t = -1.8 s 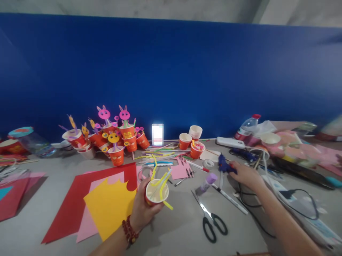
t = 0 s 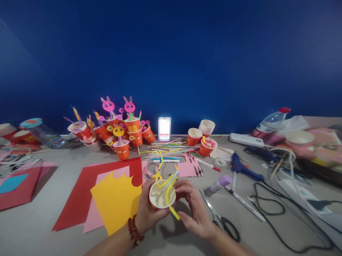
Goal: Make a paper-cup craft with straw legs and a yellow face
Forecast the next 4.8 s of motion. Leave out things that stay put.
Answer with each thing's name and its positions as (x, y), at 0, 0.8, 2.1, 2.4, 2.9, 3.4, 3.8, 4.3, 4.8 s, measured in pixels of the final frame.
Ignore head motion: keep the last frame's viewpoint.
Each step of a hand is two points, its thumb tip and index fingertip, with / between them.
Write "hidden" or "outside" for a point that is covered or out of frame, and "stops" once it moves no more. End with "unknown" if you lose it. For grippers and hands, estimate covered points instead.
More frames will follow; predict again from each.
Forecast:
right hand: (178, 211)/(177, 193) (174, 210)/(171, 184) (173, 207)/(171, 204) (172, 208)/(172, 205) (172, 209)/(173, 207) (172, 209)/(173, 206) (171, 209)/(172, 205) (171, 209)/(173, 206) (189, 212)/(176, 197)

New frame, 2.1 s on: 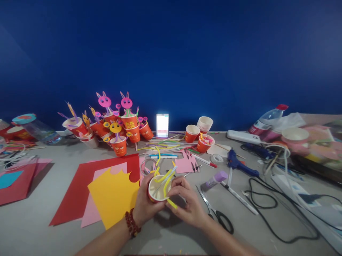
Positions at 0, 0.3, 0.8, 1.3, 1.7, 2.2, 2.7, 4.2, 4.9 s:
right hand: (169, 202)/(167, 199) (168, 203)/(168, 200) (168, 204)/(169, 202) (168, 204)/(169, 201) (168, 203)/(169, 200) (168, 204)/(169, 201) (184, 207)/(172, 193) (175, 201)/(170, 206) (179, 192)/(177, 193)

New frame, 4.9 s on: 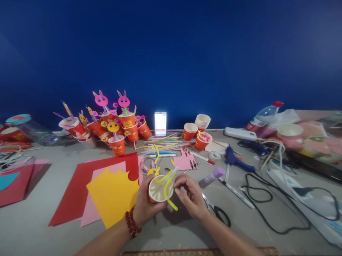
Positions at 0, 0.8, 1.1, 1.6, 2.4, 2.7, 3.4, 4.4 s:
red paper cup with straws: (160, 190) (163, 196) (160, 193) (156, 187) (157, 192) (158, 200) (157, 194) (123, 174)
left hand: (164, 197)/(156, 176) (166, 206)/(156, 179) (165, 204)/(154, 178) (159, 195)/(151, 175) (162, 201)/(151, 177) (168, 210)/(158, 185) (164, 204)/(152, 179) (131, 175)/(117, 165)
right hand: (177, 189)/(176, 189) (175, 214)/(168, 177) (165, 215)/(159, 177) (160, 206)/(156, 172) (162, 211)/(156, 175) (164, 222)/(157, 181) (165, 222)/(161, 178) (154, 177)/(156, 174)

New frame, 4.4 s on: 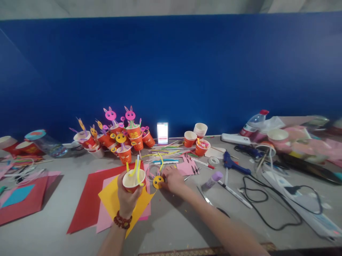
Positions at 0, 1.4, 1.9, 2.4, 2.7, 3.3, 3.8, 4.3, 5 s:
red paper cup with straws: (134, 181) (154, 190) (154, 191) (156, 194) (160, 200) (166, 204) (165, 200) (167, 199) (169, 203)
yellow paper bunny face: (158, 182) (163, 170) (175, 165) (177, 177) (172, 186) stops
left hand: (140, 182)/(127, 173) (158, 194)/(149, 177) (158, 194)/(148, 178) (161, 200)/(151, 182) (166, 208)/(159, 187) (169, 211)/(162, 189) (169, 208)/(160, 185) (173, 207)/(160, 183) (183, 219)/(166, 186)
right hand: (160, 183)/(162, 180) (167, 172)/(171, 172) (178, 166)/(182, 168) (175, 181)/(174, 179) (178, 180)/(177, 181) (174, 217)/(164, 205) (218, 219)/(199, 216) (176, 214)/(176, 186) (173, 218)/(177, 187)

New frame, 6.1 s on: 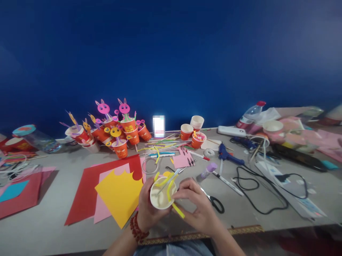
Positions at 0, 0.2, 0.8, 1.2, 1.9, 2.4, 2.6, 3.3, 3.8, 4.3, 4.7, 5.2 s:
red paper cup with straws: (163, 193) (163, 194) (163, 195) (163, 196) (164, 201) (166, 203) (170, 207) (171, 209) (172, 209) (165, 202) (164, 201) (163, 198)
left hand: (172, 198)/(162, 179) (172, 200)/(161, 179) (171, 204)/(158, 180) (170, 204)/(159, 181) (171, 210)/(159, 186) (173, 213)/(161, 187) (179, 221)/(168, 190) (181, 224)/(172, 192) (180, 220)/(171, 192) (170, 211)/(159, 187) (170, 209)/(159, 186) (169, 205)/(156, 184)
right hand: (175, 203)/(172, 200) (175, 204)/(173, 204) (173, 206)/(172, 207) (173, 207)/(172, 208) (174, 211)/(174, 212) (185, 195)/(183, 195) (177, 193)/(175, 189) (169, 194)/(169, 191) (168, 195)/(169, 191) (181, 197)/(179, 198) (175, 213)/(173, 213) (173, 211)/(172, 202)

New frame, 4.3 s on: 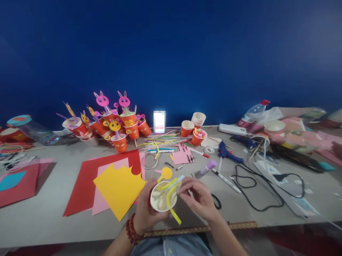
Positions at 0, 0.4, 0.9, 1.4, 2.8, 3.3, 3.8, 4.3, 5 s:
red paper cup with straws: (163, 197) (163, 196) (162, 193) (162, 192) (163, 193) (162, 193) (160, 190) (142, 181) (155, 191)
left hand: (168, 205)/(158, 182) (168, 203)/(158, 181) (167, 200)/(155, 179) (164, 198)/(154, 178) (165, 199)/(153, 180) (165, 199)/(153, 179) (165, 195)/(149, 177) (149, 184)/(132, 170) (161, 198)/(146, 178)
right hand: (180, 192)/(178, 193) (173, 208)/(172, 208) (171, 206)/(170, 197) (171, 202)/(169, 192) (174, 202)/(175, 202) (175, 202)/(175, 201) (175, 200)/(174, 189) (174, 186)/(172, 183) (162, 171)/(167, 174)

